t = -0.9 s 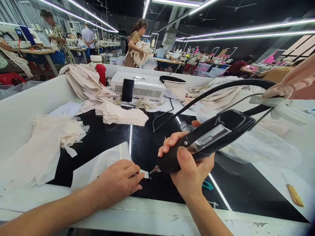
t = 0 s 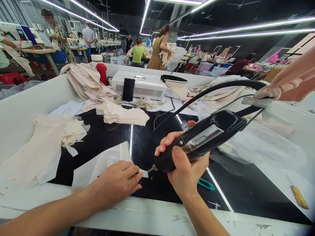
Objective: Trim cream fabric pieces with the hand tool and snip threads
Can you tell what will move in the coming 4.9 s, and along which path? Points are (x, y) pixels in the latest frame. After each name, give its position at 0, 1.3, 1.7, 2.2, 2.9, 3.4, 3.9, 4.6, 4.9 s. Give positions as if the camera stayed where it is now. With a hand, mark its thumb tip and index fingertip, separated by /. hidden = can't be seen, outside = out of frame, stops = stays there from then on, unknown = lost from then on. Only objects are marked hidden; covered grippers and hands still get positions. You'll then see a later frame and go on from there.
black electric trimming tool: (201, 139) (201, 147) (199, 136) (180, 133) (192, 137) (183, 141) (195, 143) (179, 125) (174, 126)
cream fabric piece: (108, 165) (110, 163) (109, 163) (108, 163) (108, 162) (107, 163) (107, 162) (115, 177) (112, 178)
left hand: (141, 184)/(142, 175) (134, 182)/(136, 177) (134, 183)/(137, 176) (135, 183)/(138, 176) (133, 181)/(136, 176) (134, 181)/(136, 177) (133, 180)/(135, 176) (117, 172)/(120, 177) (126, 171)/(139, 159)
right hand: (169, 142)/(189, 123) (173, 147)/(191, 128) (169, 138)/(187, 121) (154, 138)/(170, 123) (164, 138)/(183, 122) (156, 144)/(174, 125) (164, 145)/(183, 127) (156, 128)/(169, 125) (152, 130)/(163, 126)

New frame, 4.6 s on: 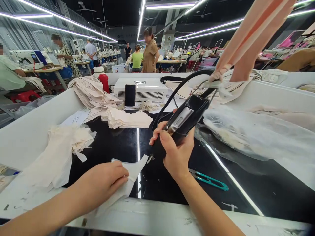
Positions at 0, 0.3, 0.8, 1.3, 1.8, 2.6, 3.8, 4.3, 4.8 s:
black electric trimming tool: (180, 125) (175, 126) (170, 129) (167, 135) (168, 140) (179, 132) (172, 122) (153, 116) (152, 118)
cream fabric piece: (123, 182) (120, 183) (119, 185) (119, 186) (119, 187) (119, 183) (123, 182) stops
left hand: (125, 177)/(128, 182) (134, 176)/(146, 163) (132, 181)/(144, 166) (133, 181)/(142, 167) (134, 185)/(143, 167) (119, 175)/(128, 176) (122, 164)/(130, 162) stops
right hand: (158, 129)/(170, 125) (154, 132)/(165, 127) (148, 135)/(159, 126) (144, 142)/(156, 132) (142, 146)/(155, 137) (153, 140)/(165, 130) (147, 129)/(163, 114) (133, 125)/(145, 118) (133, 126)/(145, 118)

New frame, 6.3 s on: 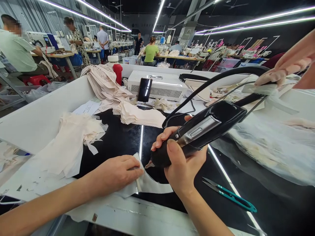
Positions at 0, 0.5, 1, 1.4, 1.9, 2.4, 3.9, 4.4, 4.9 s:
black electric trimming tool: (199, 132) (210, 136) (220, 142) (259, 165) (256, 159) (237, 156) (302, 132) stops
cream fabric piece: (130, 186) (130, 186) (129, 186) (127, 173) (127, 174) (128, 175) (130, 179) (132, 183) (137, 201)
teal thread snips: (230, 195) (230, 195) (230, 195) (230, 195) (230, 195) (230, 195) (230, 195) (250, 208) (219, 205)
left hand: (136, 172)/(142, 175) (134, 173)/(143, 175) (134, 173)/(143, 174) (144, 182)/(150, 183) (142, 186)/(149, 186) (144, 187)/(152, 187) (132, 159)/(130, 162) (141, 167)/(135, 159) (155, 178)/(144, 179)
right hand: (166, 137)/(182, 130) (170, 139)/(188, 129) (180, 145)/(197, 135) (205, 166)/(229, 142) (201, 163)/(224, 140) (188, 156)/(211, 136) unknown

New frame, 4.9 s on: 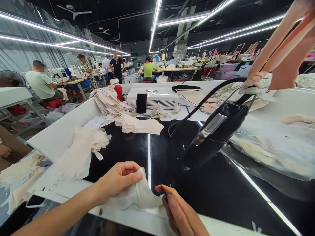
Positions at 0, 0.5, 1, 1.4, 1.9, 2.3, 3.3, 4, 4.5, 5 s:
cream fabric piece: (135, 195) (133, 199) (134, 200) (134, 200) (134, 200) (133, 200) (134, 202) (136, 203) (136, 205) (134, 206)
teal thread snips: (194, 189) (168, 187) (145, 186) (145, 185) (144, 185) (144, 185) (145, 187) (147, 189) (147, 190) (146, 196)
left hand: (148, 173)/(142, 179) (148, 177)/(144, 183) (147, 179)/(143, 185) (147, 177)/(142, 184) (147, 177)/(142, 184) (147, 177)/(142, 184) (146, 180)/(142, 187) (148, 183)/(143, 192) (149, 188)/(143, 194) (145, 193)/(146, 198)

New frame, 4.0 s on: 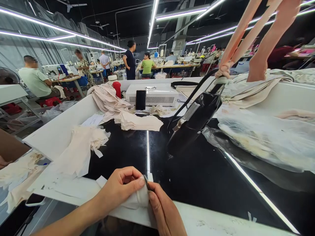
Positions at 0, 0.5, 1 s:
teal thread snips: (148, 185) (148, 186) (149, 192)
left hand: (148, 179)/(143, 187) (149, 184)/(143, 189) (145, 188)/(146, 193)
right hand: (150, 188)/(139, 188) (150, 189)/(139, 191) (154, 195)/(142, 194)

